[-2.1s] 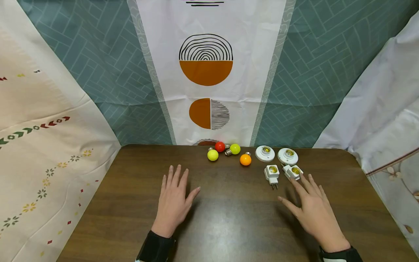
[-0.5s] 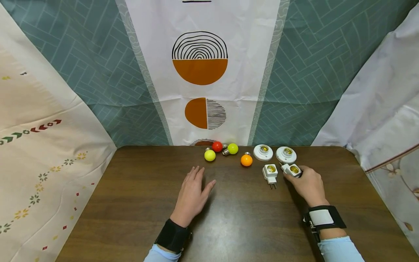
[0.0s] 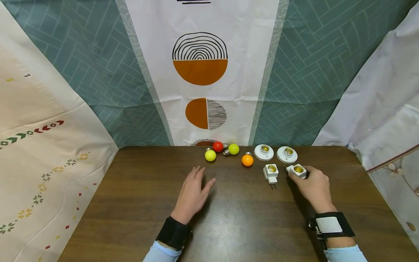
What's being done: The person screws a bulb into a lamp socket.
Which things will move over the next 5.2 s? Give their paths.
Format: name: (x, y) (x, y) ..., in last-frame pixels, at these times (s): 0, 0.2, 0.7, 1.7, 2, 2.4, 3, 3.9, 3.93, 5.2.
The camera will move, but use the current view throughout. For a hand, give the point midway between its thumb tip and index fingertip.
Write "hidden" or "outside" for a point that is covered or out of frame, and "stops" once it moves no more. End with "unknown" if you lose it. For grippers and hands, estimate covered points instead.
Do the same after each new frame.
yellow light bulb: (210, 155) (210, 155) (210, 155) (210, 155) (211, 156) (211, 163) (210, 166) (223, 167) (223, 167) (238, 173)
white plug-in lamp socket: (297, 171) (297, 172) (282, 173) (256, 177) (255, 177) (252, 179) (246, 181) (238, 185) (238, 185) (242, 183)
left hand: (207, 175) (208, 173) (209, 164) (216, 158) (215, 160) (213, 164) (214, 164) (223, 167) (224, 167) (240, 173)
right hand: (295, 171) (295, 171) (278, 174) (252, 179) (251, 179) (249, 180) (243, 182) (236, 188) (236, 188) (236, 182)

